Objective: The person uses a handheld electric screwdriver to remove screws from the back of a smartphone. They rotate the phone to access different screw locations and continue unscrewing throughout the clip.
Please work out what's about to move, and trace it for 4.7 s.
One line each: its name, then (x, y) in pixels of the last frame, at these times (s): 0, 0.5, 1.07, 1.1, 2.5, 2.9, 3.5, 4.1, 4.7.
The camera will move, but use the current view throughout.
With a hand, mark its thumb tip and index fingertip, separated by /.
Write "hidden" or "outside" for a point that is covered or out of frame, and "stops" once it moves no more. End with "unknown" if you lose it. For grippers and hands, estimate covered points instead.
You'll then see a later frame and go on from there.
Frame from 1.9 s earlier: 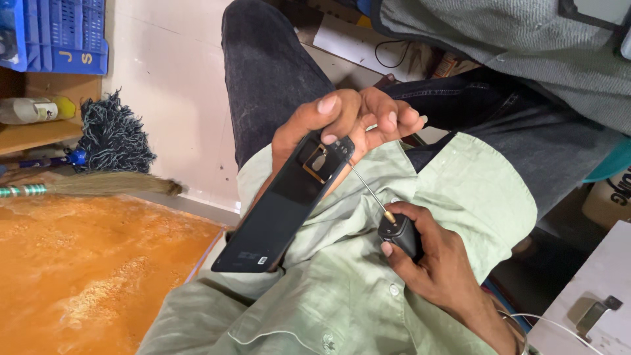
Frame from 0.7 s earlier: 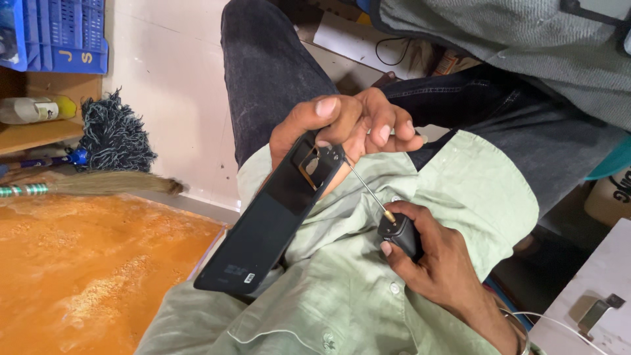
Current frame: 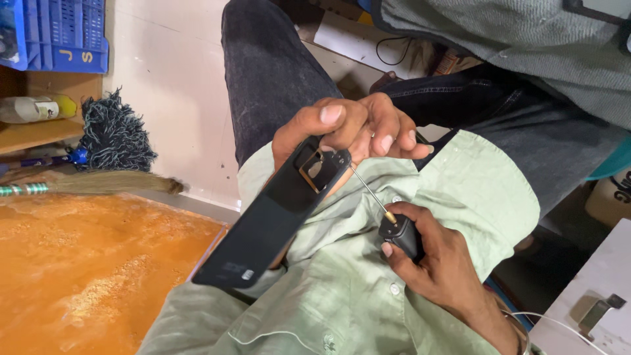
black smartphone back panel: (272, 214) (293, 212) (324, 224) (330, 230) (409, 118) (408, 128) (414, 138) stops
black electric screwdriver: (401, 236) (432, 234) (429, 212) (430, 207) (396, 261) stops
left hand: (334, 105)/(322, 165) (303, 97)/(317, 145) (340, 103)/(344, 134) (341, 102)/(346, 133) (365, 122)/(445, 102) (375, 128)/(445, 109) (380, 131)/(454, 119) (383, 133)/(458, 122) (381, 134)/(457, 125)
right hand: (388, 245)/(394, 208) (392, 243)/(411, 204) (382, 218)/(406, 187) (382, 217)/(407, 184) (389, 280)/(392, 220) (384, 272)/(404, 222) (382, 274)/(403, 226) (381, 272)/(399, 226) (382, 273)/(395, 227)

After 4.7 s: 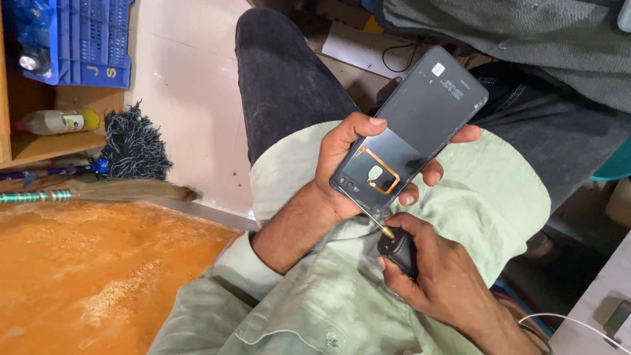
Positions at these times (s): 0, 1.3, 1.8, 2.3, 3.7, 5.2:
black smartphone back panel: (409, 130) (398, 116) (397, 114) (349, 82) (328, 73) (274, 68)
left hand: (377, 123)/(451, 113) (360, 110)/(434, 98) (358, 114)/(433, 94) (323, 110)/(381, 68) (311, 101)/(365, 48) (248, 107)/(316, 64)
right hand: (386, 265)/(398, 220) (388, 265)/(395, 215) (385, 262)/(394, 214) (381, 270)/(387, 217) (388, 253)/(406, 204) (379, 254)/(393, 203)

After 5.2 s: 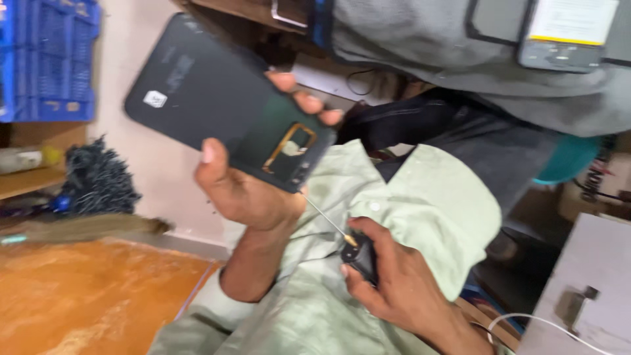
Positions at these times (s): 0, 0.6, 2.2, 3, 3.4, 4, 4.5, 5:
black smartphone back panel: (229, 105) (245, 96) hidden hidden outside outside outside outside
black electric screwdriver: (361, 255) (469, 231) hidden hidden (424, 158) (336, 208) stops
left hand: (205, 141)/(269, 98) (235, 120)/(255, 57) unknown
right hand: (348, 270)/(358, 220) (435, 234)/(453, 207) outside outside (460, 150)/(422, 106) (322, 222)/(357, 140) (321, 223)/(355, 138) (323, 231)/(348, 144)

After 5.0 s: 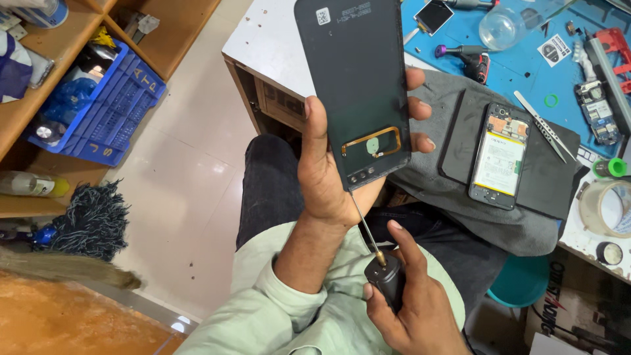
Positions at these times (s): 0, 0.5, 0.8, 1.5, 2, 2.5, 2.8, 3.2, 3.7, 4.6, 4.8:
black electric screwdriver: (385, 277) (389, 277) (390, 277) (422, 267) (421, 265) (421, 263) (415, 265) stops
right hand: (371, 293)/(403, 226) (375, 294)/(402, 226) (376, 294)/(402, 224) (402, 272)/(449, 211) (403, 272)/(451, 211) (403, 270)/(449, 207) (399, 272)/(443, 210) (402, 271)/(447, 209) (401, 271)/(443, 207) (398, 270)/(437, 206) (398, 270)/(438, 206)

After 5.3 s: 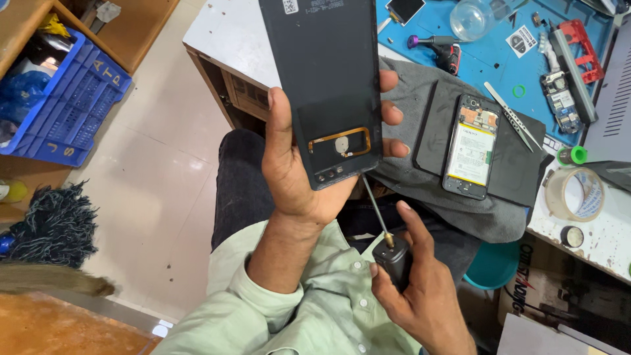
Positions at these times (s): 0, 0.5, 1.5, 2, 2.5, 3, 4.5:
right hand: (378, 268)/(415, 204) (379, 266)/(419, 202) (385, 260)/(426, 197) (386, 259)/(427, 197) (385, 260)/(424, 198) (380, 263)/(417, 199) (374, 267)/(408, 204)

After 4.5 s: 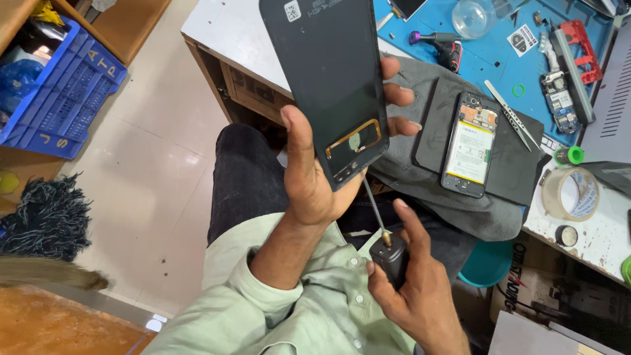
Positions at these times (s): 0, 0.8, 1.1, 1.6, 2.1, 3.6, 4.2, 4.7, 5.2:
black electric screwdriver: (390, 258) (385, 261) (385, 261) (383, 263) (381, 264) (380, 266) (385, 262) (387, 259) (382, 264)
left hand: (280, 116)/(360, 79) (274, 112)/(355, 82) (270, 110)/(351, 79) (270, 110)/(352, 78) (272, 107)/(353, 78) (273, 106)/(354, 80) (275, 107)/(355, 80) (273, 107)/(353, 80) (270, 100)/(353, 71)
right hand: (372, 267)/(408, 203) (371, 267)/(406, 203) (370, 269)/(405, 204) (367, 272)/(400, 207) (364, 273)/(393, 210) (365, 275)/(393, 208) (368, 271)/(399, 204) (369, 267)/(401, 203) (365, 271)/(393, 206)

